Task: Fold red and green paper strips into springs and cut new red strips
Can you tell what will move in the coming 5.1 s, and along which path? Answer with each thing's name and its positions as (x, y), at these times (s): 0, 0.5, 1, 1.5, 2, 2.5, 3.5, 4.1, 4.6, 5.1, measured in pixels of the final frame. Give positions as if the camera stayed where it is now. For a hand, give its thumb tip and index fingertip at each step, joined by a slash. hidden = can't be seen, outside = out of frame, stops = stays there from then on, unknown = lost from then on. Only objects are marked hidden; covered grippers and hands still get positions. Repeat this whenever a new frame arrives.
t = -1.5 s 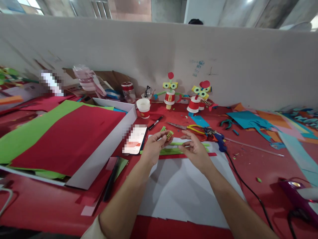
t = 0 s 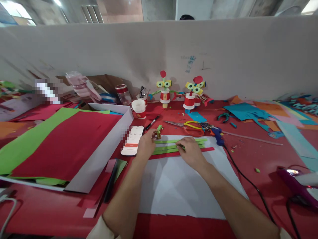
red and green folded paper spring: (158, 135) (159, 134) (160, 134) (163, 130) (166, 128) stops
red paper strip: (175, 154) (175, 154) (175, 154) (175, 154) (175, 154) (175, 154) (179, 139) (206, 121) (207, 131) (191, 134)
green paper strip: hidden hidden hidden hidden hidden hidden (180, 145) (182, 146) (166, 131) (148, 124)
left hand: (154, 140)/(159, 133) (156, 141)/(159, 132) (146, 140)/(152, 131) (141, 132)/(136, 122) (153, 137)/(159, 131) (189, 175)/(191, 177) (157, 147)/(163, 142) (171, 154)/(171, 155) (169, 139)/(169, 133) (179, 146)/(178, 145)
right hand: (179, 146)/(174, 147) (179, 146)/(174, 146) (179, 145)/(174, 145) (163, 132)/(158, 129) (178, 134)/(175, 135) (185, 149)/(183, 148) (194, 141)/(195, 141) (203, 129)/(206, 127) (191, 136)/(190, 139) (179, 152)/(179, 154)

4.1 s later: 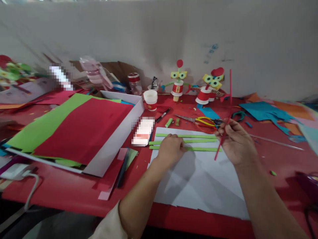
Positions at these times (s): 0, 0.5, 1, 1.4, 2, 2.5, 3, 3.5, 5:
red paper strip: (229, 116) (231, 127) (210, 130) (245, 122) (242, 105) outside (239, 109) (224, 107) (175, 115)
green paper strip: (196, 141) (183, 124) (166, 115) (166, 122) (161, 120) (142, 121) (153, 128) (157, 122) (156, 116)
left hand: (183, 148)/(182, 149) (184, 133)/(184, 127) (196, 141)/(194, 140) (191, 136)/(185, 135) (197, 138)/(196, 141) (186, 131)/(181, 130) (197, 140)/(193, 139) (196, 139)/(192, 138) (191, 142)/(188, 144)
right hand: (224, 125)/(227, 123) (209, 132)/(207, 134) (195, 147)/(194, 149) (227, 126)/(226, 126) (201, 134)/(197, 137) (247, 121)/(249, 123) (203, 136)/(200, 139) (200, 137)/(197, 141) (231, 137)/(233, 137)

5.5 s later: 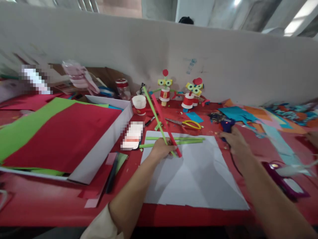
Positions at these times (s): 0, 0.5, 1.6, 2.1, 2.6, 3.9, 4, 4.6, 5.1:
red paper strip: (164, 123) (167, 127) (168, 129) (168, 129) (158, 115) (159, 113) (160, 114) (160, 113) (200, 91)
green paper strip: (158, 121) (158, 114) (160, 114) (160, 114) (149, 110) (147, 109) (148, 110) (147, 112) (122, 124)
blue hot glue gun: (210, 138) (208, 152) (201, 153) (199, 153) (215, 127) (220, 128) (223, 129) (225, 133) (225, 133)
left hand: (176, 145)/(175, 145) (175, 146)/(174, 146) (176, 147)/(173, 147) (175, 147)/(173, 147) (173, 138)/(171, 139) (174, 137)/(171, 139) (174, 137)/(171, 139) (175, 136)/(170, 139) (172, 130)/(170, 133)

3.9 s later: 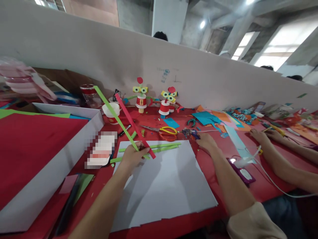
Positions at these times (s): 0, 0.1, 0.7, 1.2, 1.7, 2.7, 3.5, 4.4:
red paper strip: (134, 125) (135, 125) (134, 124) (171, 102) (164, 112) (162, 115) (161, 115) (156, 198)
green paper strip: (119, 121) (120, 122) (119, 125) (86, 142) (104, 143) (106, 139) (106, 141) (98, 145)
left hand: (151, 149)/(147, 151) (151, 149)/(148, 151) (151, 147)/(146, 151) (147, 142)/(145, 145) (153, 147)/(148, 147) (153, 147)/(150, 147) (152, 147)/(147, 147) (148, 148)/(144, 150)
right hand: (198, 141)/(196, 138) (199, 142)/(198, 139) (150, 151)/(151, 155) (158, 139)/(160, 143) (154, 142)/(153, 145) (152, 147)/(153, 146) (152, 148)/(153, 147) (151, 146)/(148, 148)

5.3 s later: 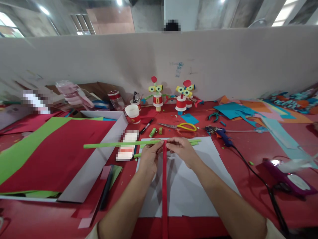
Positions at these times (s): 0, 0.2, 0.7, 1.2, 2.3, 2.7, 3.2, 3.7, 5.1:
red paper strip: (164, 189) (169, 189) (174, 188) (171, 190) (180, 191) (181, 190) (182, 186) (184, 187) (178, 92)
green paper strip: (124, 144) (125, 144) (123, 141) (104, 156) (208, 130) (201, 127) (207, 128) (186, 122) (181, 130)
left hand: (165, 141)/(161, 142) (166, 141)/(161, 143) (167, 144)/(162, 139) (167, 144)/(164, 141) (165, 142)/(163, 143) (166, 143)/(164, 142) (166, 141)/(165, 139) (162, 139)/(160, 139) (168, 145)/(168, 142)

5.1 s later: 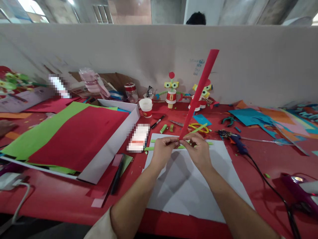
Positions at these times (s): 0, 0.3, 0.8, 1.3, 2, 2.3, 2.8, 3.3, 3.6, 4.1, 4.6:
red paper strip: (199, 92) (204, 94) (223, 106) (166, 99) (155, 117) (154, 121) (159, 122) (161, 115) (171, 111) (177, 113) (183, 112)
green paper strip: (196, 130) (199, 131) (205, 132) (211, 133) (212, 118) (203, 117) (186, 104) (140, 182) (136, 165) (139, 137) (138, 136)
left hand: (181, 144)/(182, 140) (181, 145)/(181, 140) (180, 142)/(179, 141) (178, 140)/(176, 140) (180, 140)/(179, 143) (181, 139)/(177, 143) (179, 141)/(173, 145) (180, 143)/(179, 140) (183, 146)/(181, 138) (180, 139)/(180, 140) (178, 140)/(176, 139)
right hand: (181, 139)/(182, 141) (182, 139)/(182, 143) (182, 139)/(181, 142) (186, 139)/(184, 138) (181, 143)/(181, 145) (181, 141)/(181, 144) (179, 145)/(174, 144) (181, 142)/(178, 141) (185, 139)/(184, 139) stops

